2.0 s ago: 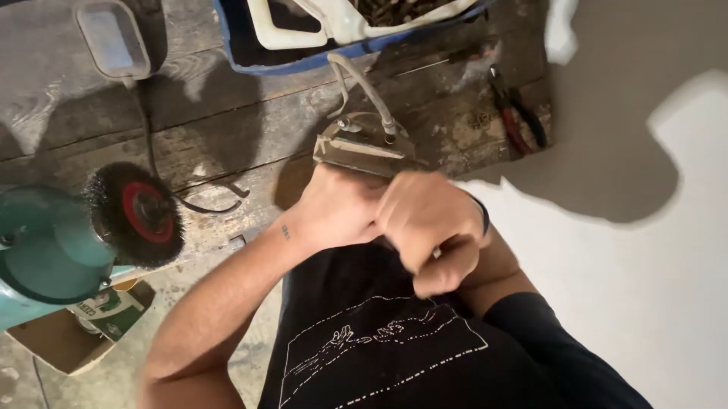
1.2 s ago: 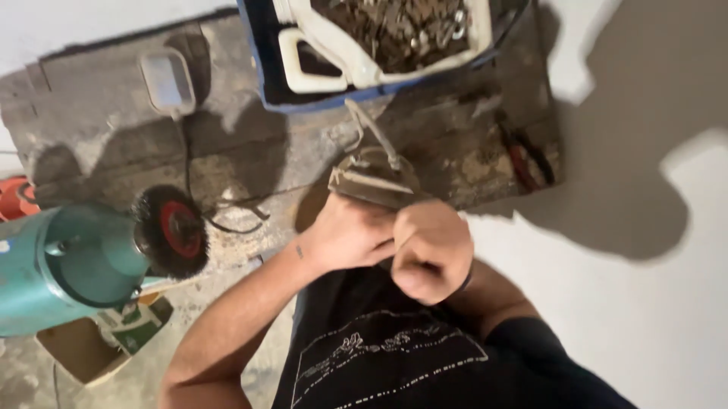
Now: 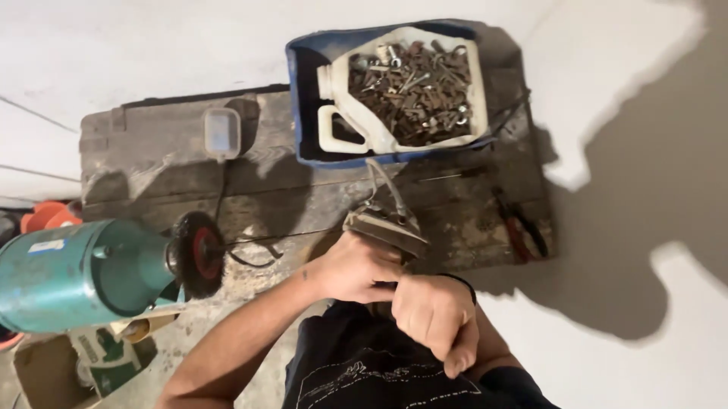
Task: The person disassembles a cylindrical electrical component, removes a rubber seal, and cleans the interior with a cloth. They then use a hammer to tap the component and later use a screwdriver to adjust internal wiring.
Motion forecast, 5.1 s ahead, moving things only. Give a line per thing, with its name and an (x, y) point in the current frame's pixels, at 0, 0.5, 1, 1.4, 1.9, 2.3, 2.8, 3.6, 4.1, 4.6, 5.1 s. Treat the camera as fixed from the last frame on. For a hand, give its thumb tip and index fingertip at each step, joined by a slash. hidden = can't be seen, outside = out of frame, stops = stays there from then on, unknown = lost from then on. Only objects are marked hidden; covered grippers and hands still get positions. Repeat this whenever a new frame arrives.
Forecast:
left hand: (395, 295)/(391, 280) (396, 291)/(389, 276) (389, 289)/(381, 277) (407, 291)/(403, 272) (411, 288)/(406, 274) (414, 301)/(403, 283) (416, 293)/(413, 272) (409, 285)/(404, 273) (403, 282)/(400, 269) (389, 283)/(390, 277) (396, 287)/(390, 278)
right hand: (453, 375)/(453, 349) (425, 376)/(424, 350) (374, 339)/(388, 333) (423, 306)/(428, 311) (462, 320)/(442, 323) (424, 362)/(407, 341) (464, 364)/(422, 347) (398, 320)/(399, 315) (406, 303)/(405, 303) (425, 331)/(424, 333) (466, 354)/(441, 345)

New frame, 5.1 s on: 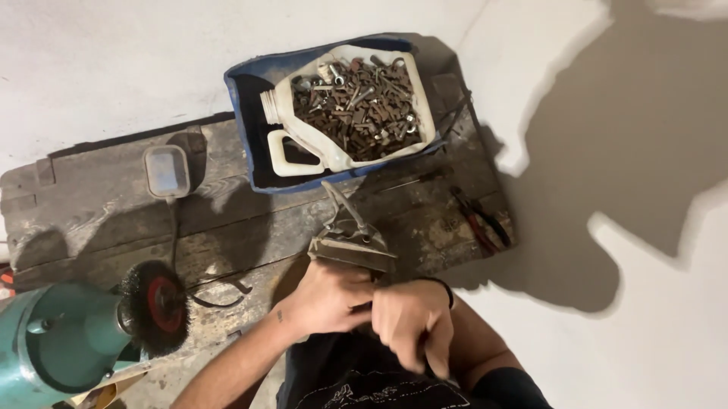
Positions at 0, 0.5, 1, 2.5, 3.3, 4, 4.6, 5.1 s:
pump motor with grey cap, handle and cord: (351, 251) (349, 240) (346, 240) (347, 239) (355, 233) (368, 231) (373, 235) (374, 237)
left hand: (375, 309)/(368, 301) (372, 298)/(373, 279) (366, 288)/(363, 282) (371, 281)/(375, 273) (379, 284)/(377, 271) (390, 266)/(393, 254) (383, 274)/(386, 263) (397, 277)/(395, 262)
right hand: (448, 375)/(424, 367) (380, 325)/(370, 288) (375, 296)/(363, 296) (353, 272)/(369, 266) (394, 345)/(394, 332) (415, 261)/(432, 279) (398, 285)/(399, 275) (412, 274)/(420, 257)

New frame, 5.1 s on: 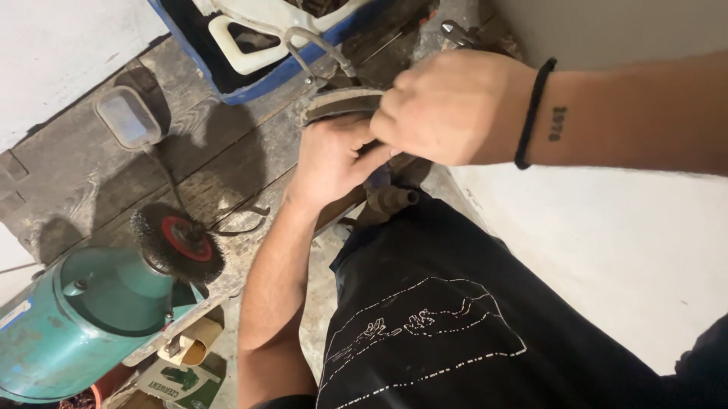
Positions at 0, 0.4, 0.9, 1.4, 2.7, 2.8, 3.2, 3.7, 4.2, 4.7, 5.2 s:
green-handled screwdriver: hidden hidden hidden hidden (389, 127) (390, 132) (450, 143) (522, 131) (551, 115) (526, 92) (464, 92)
pump motor with grey cap, handle and cord: (345, 109) (345, 112) (341, 107) (342, 107) (344, 103) (342, 108) (350, 194) stops
left hand: (398, 152)/(390, 136) (400, 149)/(396, 135) (396, 143)/(374, 134) (405, 149)/(377, 129) (384, 146)/(375, 121) (378, 157)/(368, 139) (362, 203)/(367, 184) (346, 218)/(352, 216) (459, 160)/(457, 159) (451, 211)/(450, 203) (384, 276)/(372, 264)
right hand: (411, 141)/(415, 116) (408, 130)/(426, 113) (395, 137)/(406, 126) (399, 131)/(404, 113) (423, 146)/(402, 143) (437, 142)/(412, 144) (489, 148)/(494, 141) (568, 127)/(567, 117) (600, 80)/(595, 69) (578, 68)/(571, 62) (474, 82)/(480, 70)

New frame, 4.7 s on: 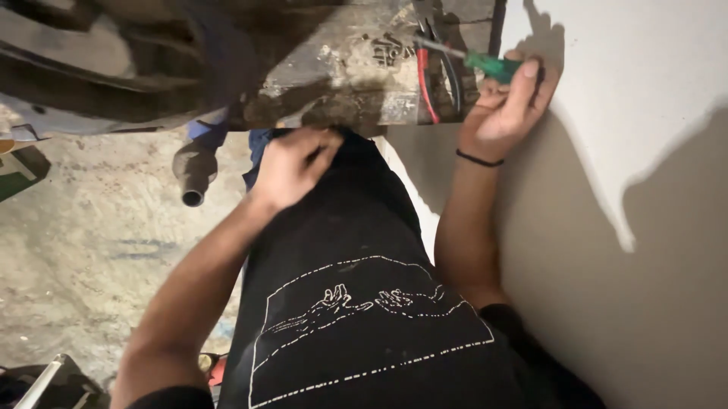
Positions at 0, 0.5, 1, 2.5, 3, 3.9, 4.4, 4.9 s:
green-handled screwdriver: (475, 61) (423, 10) (99, 42) stops
pump motor with grey cap, handle and cord: (102, 57) (102, 57) (56, 134) outside outside (219, 152) (311, 147) (208, 140)
blue cylindrical pump housing with spout: (210, 74) (210, 74) (194, 154) (147, 149) (153, 151) (110, 106) outside outside
left hand: (331, 151)/(335, 141) (221, 185)/(212, 164) (226, 166)/(148, 57) (236, 164)/(148, 51) (243, 157)/(158, 49) (227, 152)/(177, 71) (104, 142)/(73, 111) (88, 145)/(28, 124)
right hand: (534, 69)/(533, 57) (436, 9)/outside (149, 169)/(128, 111) (76, 124)/(37, 68) (74, 142)/(48, 99) unknown

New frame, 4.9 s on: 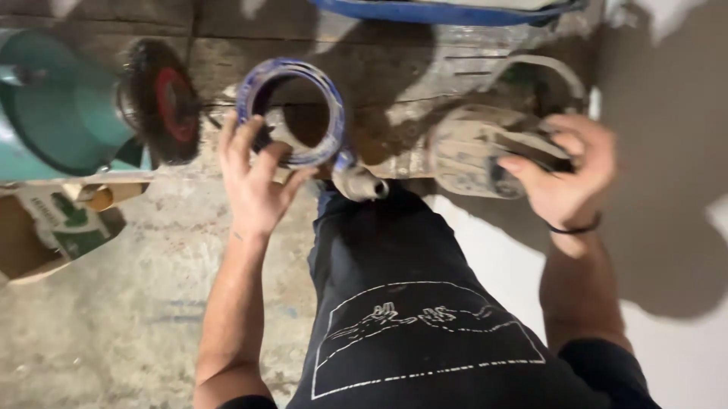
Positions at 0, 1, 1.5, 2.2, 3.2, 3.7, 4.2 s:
pump motor with grey cap, handle and cord: (487, 152) (463, 171) (514, 217) (454, 214) (397, 216) (427, 231) (438, 226)
blue cylindrical pump housing with spout: (292, 115) (247, 79) stops
left hand: (312, 170)/(288, 150) (384, 220)/(374, 170) (436, 275)/(452, 171) (419, 270)/(407, 184) (398, 286)/(357, 209) (419, 283)/(414, 207) (441, 285)/(430, 198)
right hand: (501, 157)/(567, 122) (507, 190)/(559, 169) (654, 235)/(643, 197) (541, 185)/(536, 150) (470, 162)/(453, 152) (440, 164)/(424, 146) (411, 184)/(393, 159)

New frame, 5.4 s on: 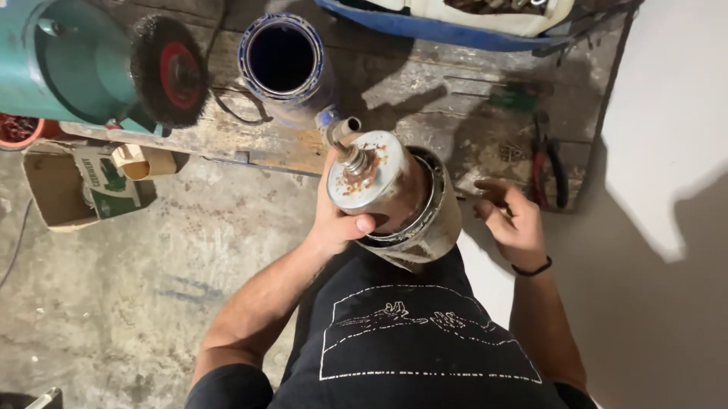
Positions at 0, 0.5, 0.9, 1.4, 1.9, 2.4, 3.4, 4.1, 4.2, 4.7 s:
pump motor with grey cap, handle and cord: (392, 195) (329, 211) (211, 269) (153, 304) (119, 296) (218, 232) (196, 203) (120, 182) (128, 166) (218, 34)
blue cylindrical pump housing with spout: (287, 66) (287, 66) (287, 66) (287, 66) (287, 66) (287, 66) (83, 34) (329, 83) (355, 107) (443, 219)
left hand: (369, 224)/(358, 137) (329, 256)/(295, 168) (231, 305)/(179, 242) (158, 339)/(101, 300) (78, 343)/(83, 286) (181, 270)/(172, 194) (196, 230)/(179, 168) (127, 204)/(89, 150) (133, 188)/(95, 127) (229, 38)/outside
right hand: (485, 201)/(480, 183) (413, 195)/(405, 166) (299, 211)/(298, 189) (191, 276)/(188, 258) (177, 285)/(168, 244) (272, 237)/(272, 205) (279, 97)/(299, 62) (431, 152)/(431, 147) (448, 176)/(452, 172) (476, 265)/(468, 271)

